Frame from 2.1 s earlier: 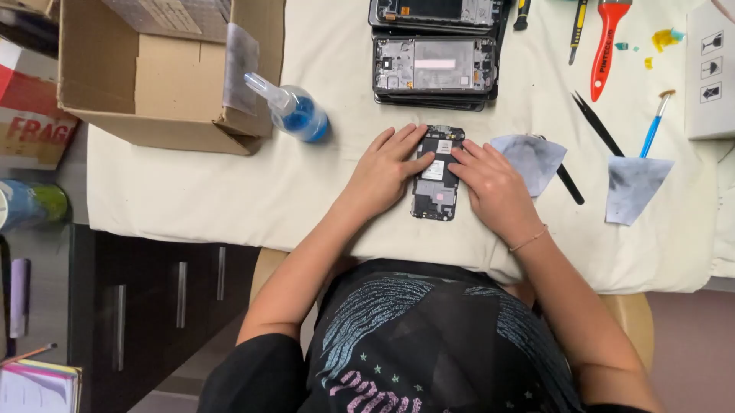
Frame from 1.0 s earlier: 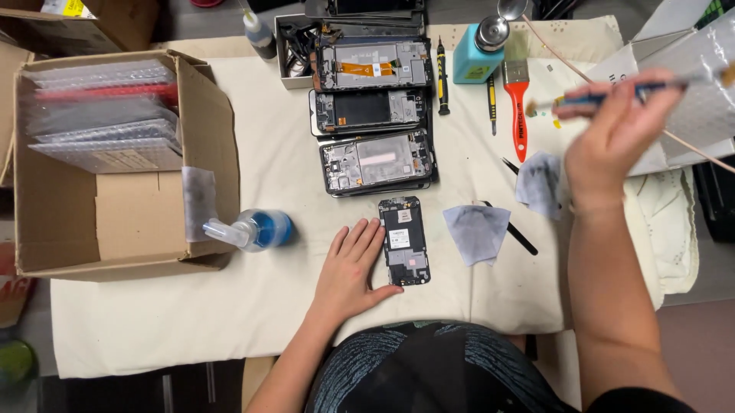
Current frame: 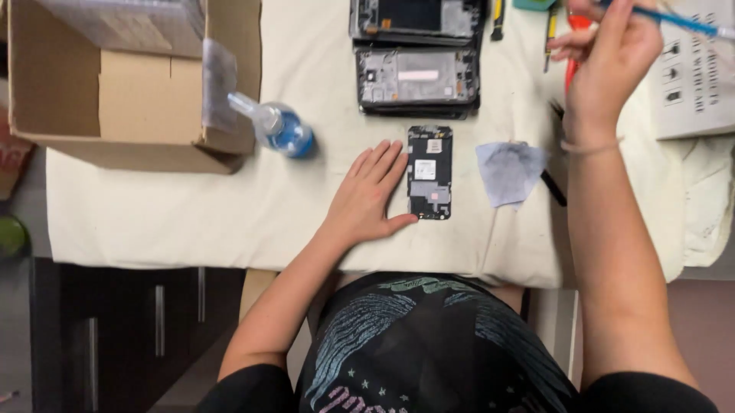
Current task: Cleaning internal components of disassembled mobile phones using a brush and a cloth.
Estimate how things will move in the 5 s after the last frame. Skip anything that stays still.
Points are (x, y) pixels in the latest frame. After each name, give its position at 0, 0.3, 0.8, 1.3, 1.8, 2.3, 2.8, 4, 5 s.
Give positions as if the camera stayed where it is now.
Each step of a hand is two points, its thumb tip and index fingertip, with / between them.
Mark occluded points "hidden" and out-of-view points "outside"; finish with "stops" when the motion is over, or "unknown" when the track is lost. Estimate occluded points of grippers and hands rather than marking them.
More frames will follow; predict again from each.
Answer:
blue double-ended brush: (666, 17) (487, 122) (453, 117) (451, 112) (467, 117) (477, 118) (491, 116) (447, 132) (537, 155)
right hand: outside/(570, 19) (450, 124)/(447, 131) (425, 120)/(424, 124) (430, 120)/(429, 122) (443, 122)/(440, 124) (452, 124)/(448, 124) (467, 123)/(462, 126) (419, 144)/(421, 150) (553, 180)/(563, 177)

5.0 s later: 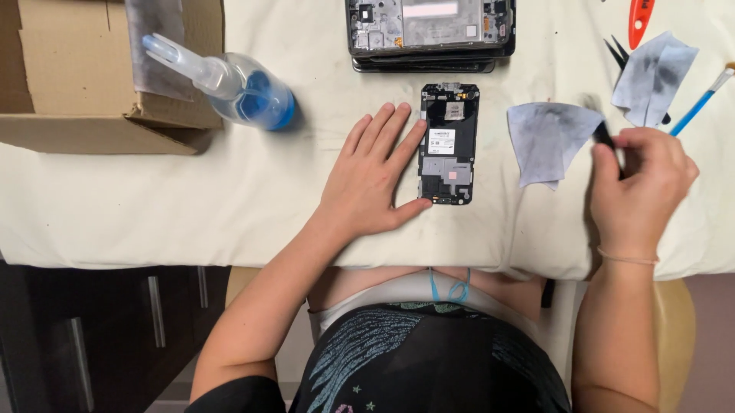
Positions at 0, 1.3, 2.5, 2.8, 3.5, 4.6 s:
blue double-ended brush: (690, 116) (690, 116) (690, 116) (690, 116) (690, 116) (675, 137)
black curved tweezers: (604, 138) (481, 124) (476, 123) (477, 123) (473, 124) (668, 124)
right hand: (602, 148)/(618, 145) (509, 132)/(488, 126) (496, 129)/(476, 116) (501, 122)/(486, 123) (492, 128)/(475, 116) (608, 149)/(623, 183)

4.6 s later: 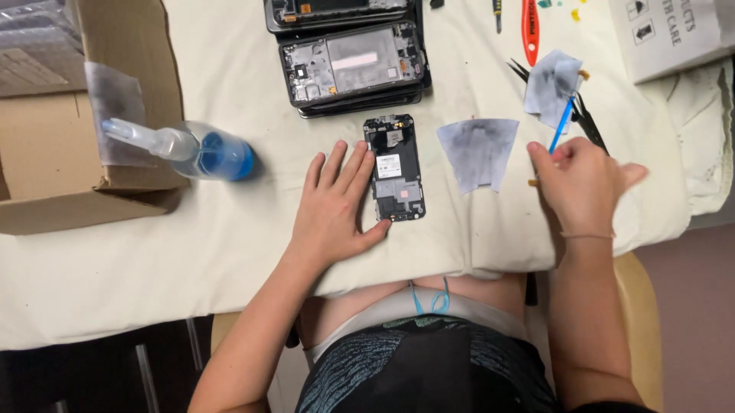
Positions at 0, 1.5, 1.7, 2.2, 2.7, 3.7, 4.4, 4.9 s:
blue double-ended brush: (559, 131) (421, 120) (419, 129) (434, 145) (450, 121) (419, 95) (403, 119) (408, 148)
left hand: (388, 222)/(372, 153) (387, 222)/(364, 154) (387, 221)/(363, 153) (388, 221)/(363, 153) (388, 220)/(365, 153) (388, 222)/(364, 154) (385, 220)/(353, 168) (391, 220)/(353, 170)
right hand: (535, 146)/(555, 174) (370, 129)/(370, 132) (377, 154)/(380, 159) (388, 158)/(393, 163) (407, 141)/(406, 152) (373, 110)/(381, 126) (361, 136)/(369, 148) (368, 171)/(376, 183)

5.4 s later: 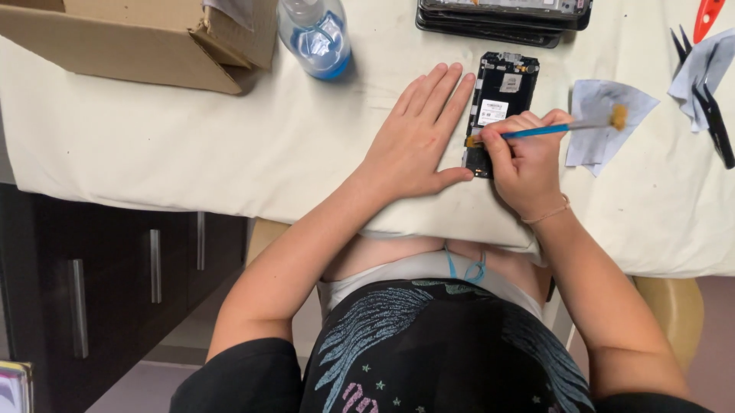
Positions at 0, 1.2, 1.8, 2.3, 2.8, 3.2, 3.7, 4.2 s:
blue double-ended brush: (544, 131) (580, 134) (600, 151) (631, 60) (612, 137) (577, 172) (573, 175) (573, 164)
left hand: (478, 179)/(471, 80) (473, 177)/(482, 92) stops
right hand: (489, 128)/(477, 146) (527, 124)/(520, 139) (539, 129)/(525, 147) (571, 42)/(541, 64) (548, 139)/(532, 171) (526, 160)/(515, 180) (518, 163)/(504, 184) (517, 149)/(498, 164)

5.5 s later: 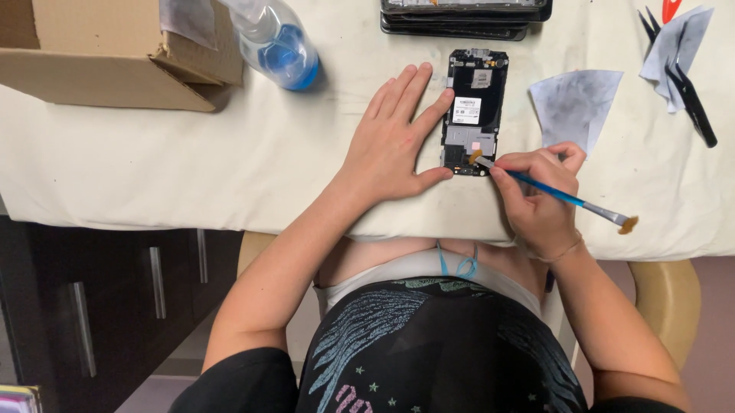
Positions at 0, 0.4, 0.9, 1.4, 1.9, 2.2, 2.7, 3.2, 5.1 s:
black phone midframe with white label: (473, 112) (473, 112) (473, 112) (473, 112) (473, 112) (473, 112) (473, 112) (473, 112) (458, 161)
blue double-ended brush: (551, 192) (538, 163) (510, 172) (527, 139) (526, 166) (531, 172) (551, 183) (563, 190) outside
left hand: (454, 175)/(452, 94) (453, 177)/(451, 93) (452, 178)/(452, 95) (446, 179)/(452, 95) (444, 177)/(453, 95) (445, 175)/(452, 96) (442, 177)/(452, 97) (441, 176)/(453, 97) (423, 188)/(422, 121)
right hand: (496, 166)/(501, 173) (478, 153)/(482, 153) (455, 163)/(455, 164) (474, 128)/(470, 131) (476, 158)/(470, 172) (477, 164)/(470, 176) (495, 164)/(486, 178) (508, 173)/(498, 184) outside

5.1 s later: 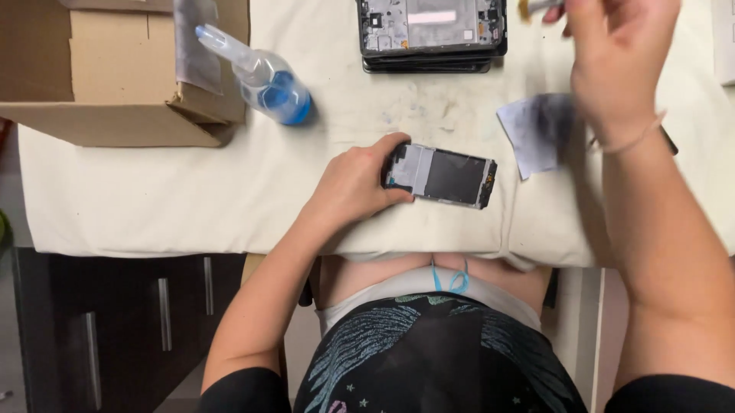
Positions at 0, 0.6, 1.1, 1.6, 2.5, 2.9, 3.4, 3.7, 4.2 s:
black phone midframe with white label: (441, 174) (442, 130) (438, 132) (437, 132) (450, 112) (439, 120) stops
blue double-ended brush: (549, 3) (531, 79) (520, 77) (491, 100) (441, 120) (441, 128) (444, 141) (440, 140) (492, 91)
left hand: (409, 200)/(406, 139) (408, 176)/(388, 125) (409, 176)/(389, 127) (409, 184)/(385, 129) (405, 178)/(378, 132) (404, 175)/(380, 130) (399, 167)/(380, 119) stops
right hand: outside/(571, 7) (483, 86)/(481, 104) (468, 82)/(466, 94) (443, 104)/(443, 116) (395, 123)/(398, 133) (406, 139)/(411, 148) (408, 144)/(409, 155) (407, 144)/(407, 154) (455, 101)/(455, 111)

